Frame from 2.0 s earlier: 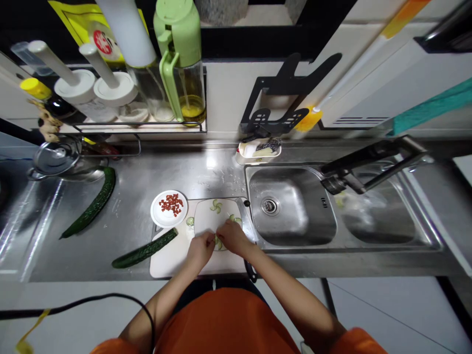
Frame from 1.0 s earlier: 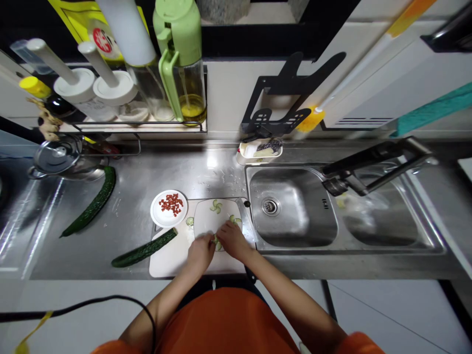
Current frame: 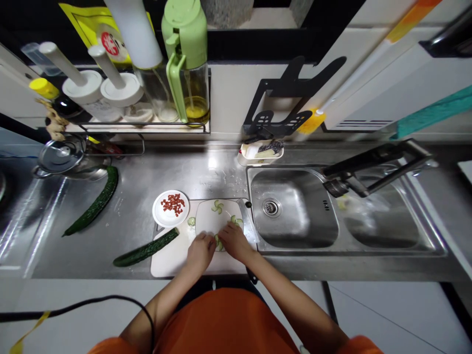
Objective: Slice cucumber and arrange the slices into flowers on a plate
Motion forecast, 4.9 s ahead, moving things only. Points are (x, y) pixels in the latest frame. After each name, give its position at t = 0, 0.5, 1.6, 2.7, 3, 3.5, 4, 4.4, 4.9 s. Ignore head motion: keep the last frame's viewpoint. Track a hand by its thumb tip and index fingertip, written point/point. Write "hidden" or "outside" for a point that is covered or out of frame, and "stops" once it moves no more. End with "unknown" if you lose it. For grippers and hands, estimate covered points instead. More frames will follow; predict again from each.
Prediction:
thin cucumber slice: (192, 221) (192, 221) (192, 224) (209, 231) (210, 229) (205, 225) stops
left hand: (213, 242)/(215, 243) (189, 225)/(190, 216) (190, 229)/(190, 230) (209, 230)/(209, 233) (210, 230)/(209, 226) (200, 229)/(203, 230) (197, 225)/(198, 219) stops
right hand: (223, 237)/(222, 239) (222, 238)/(223, 242) (219, 238)/(218, 242) (214, 234)/(212, 236) (214, 232)/(212, 234) (210, 222)/(209, 227) (205, 218)/(205, 220) (210, 222)/(208, 223) (213, 228)/(206, 222)

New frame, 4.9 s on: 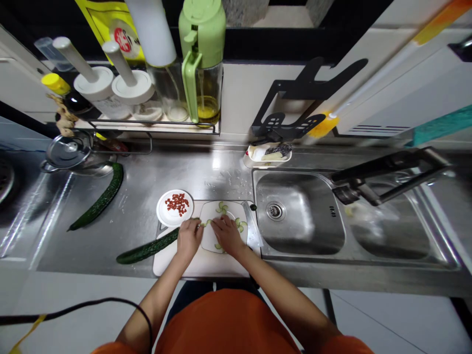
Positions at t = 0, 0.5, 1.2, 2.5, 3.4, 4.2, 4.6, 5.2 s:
thin cucumber slice: hidden (196, 222) (196, 222) (197, 222) (205, 229) (209, 229) (209, 225) (207, 223)
left hand: (201, 226)/(202, 222) (194, 226)/(195, 219) (195, 225)/(195, 223) (194, 224)/(195, 224) (204, 234)/(204, 234) (208, 231)/(208, 226) (207, 224)/(206, 223) (205, 219)/(207, 221)
right hand: (217, 229)/(210, 223) (219, 231)/(214, 227) (219, 233)/(214, 231) (218, 237)/(214, 235) (209, 233)/(207, 235) (212, 235)/(210, 238) (214, 233)/(211, 234) (211, 225)/(208, 228)

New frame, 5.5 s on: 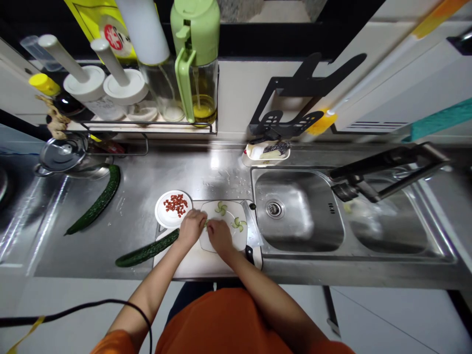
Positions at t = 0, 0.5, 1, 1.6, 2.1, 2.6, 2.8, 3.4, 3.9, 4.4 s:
red goji berry: hidden hidden hidden hidden (177, 212) (176, 214) (176, 215) (204, 227) (210, 228) (209, 226)
left hand: (205, 219)/(207, 220) (205, 219)/(208, 215) (205, 219)/(206, 219) (176, 217)/(177, 214) (178, 214)/(179, 213) (175, 215)/(176, 216) (176, 216)/(177, 216) (203, 228)/(205, 229) (208, 232)/(209, 231) (205, 230)/(206, 233)

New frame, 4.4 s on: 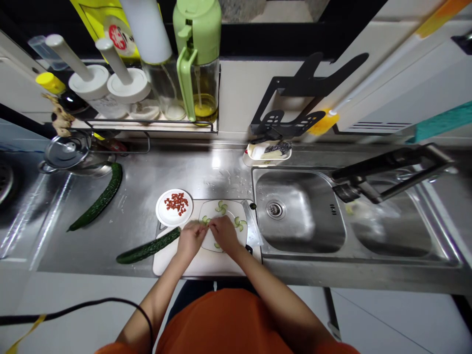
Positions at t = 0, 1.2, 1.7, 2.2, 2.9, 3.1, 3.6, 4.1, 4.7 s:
red goji berry: hidden hidden hidden hidden (178, 213) (178, 214) (216, 209) (224, 206) (223, 206)
left hand: (205, 228)/(206, 232) (203, 224)/(205, 226) (192, 225)/(193, 226) (179, 216)/(181, 218) (178, 215)/(179, 219) (175, 214)/(176, 217) (213, 213)/(215, 212) (221, 209)/(223, 208) (221, 209)/(223, 208)
right hand: (212, 224)/(209, 228) (209, 221)/(208, 225) (214, 223)/(210, 225) (214, 228)/(211, 229) (215, 229)/(212, 230) (215, 230)/(212, 230) (229, 222)/(224, 219) (228, 216)/(223, 208) (227, 214)/(222, 208)

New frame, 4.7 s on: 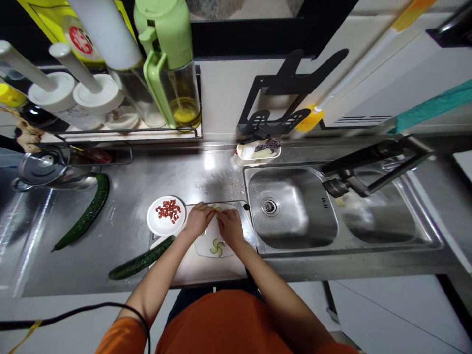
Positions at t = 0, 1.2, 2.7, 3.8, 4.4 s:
red goji berry: hidden (170, 217) (202, 230) (234, 228) (235, 228)
left hand: (214, 213)/(216, 212) (169, 220)/(171, 221) (201, 227)/(200, 232) (234, 229)/(233, 230) (234, 227)/(234, 228)
right hand: (220, 218)/(216, 212) (214, 235)/(208, 231) (206, 230)/(202, 231) (241, 241)/(236, 240) (241, 238)/(234, 229)

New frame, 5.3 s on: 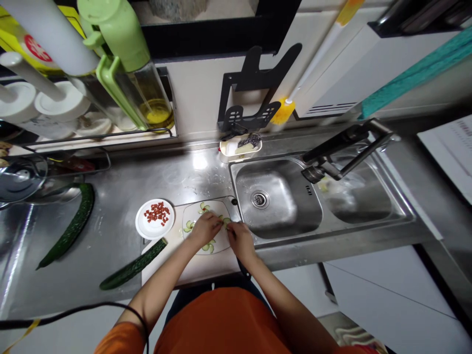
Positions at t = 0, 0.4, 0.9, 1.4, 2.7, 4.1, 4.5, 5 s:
white square plate: (207, 227) (207, 227) (207, 227) (207, 227) (207, 227) (207, 228) (207, 228) (198, 224)
left hand: (221, 224)/(222, 222) (206, 228)/(209, 226) (205, 245)/(209, 243) (206, 246)/(208, 247) (205, 247)/(208, 247) (192, 245)/(190, 240) (191, 245)/(189, 240) (178, 244)/(176, 236)
right hand: (232, 231)/(226, 229) (225, 235)/(221, 235) (214, 242)/(211, 243) (211, 243)/(210, 247) (212, 244)/(211, 248) (233, 232)/(230, 229) (233, 231)/(230, 231) (225, 226)/(223, 224)

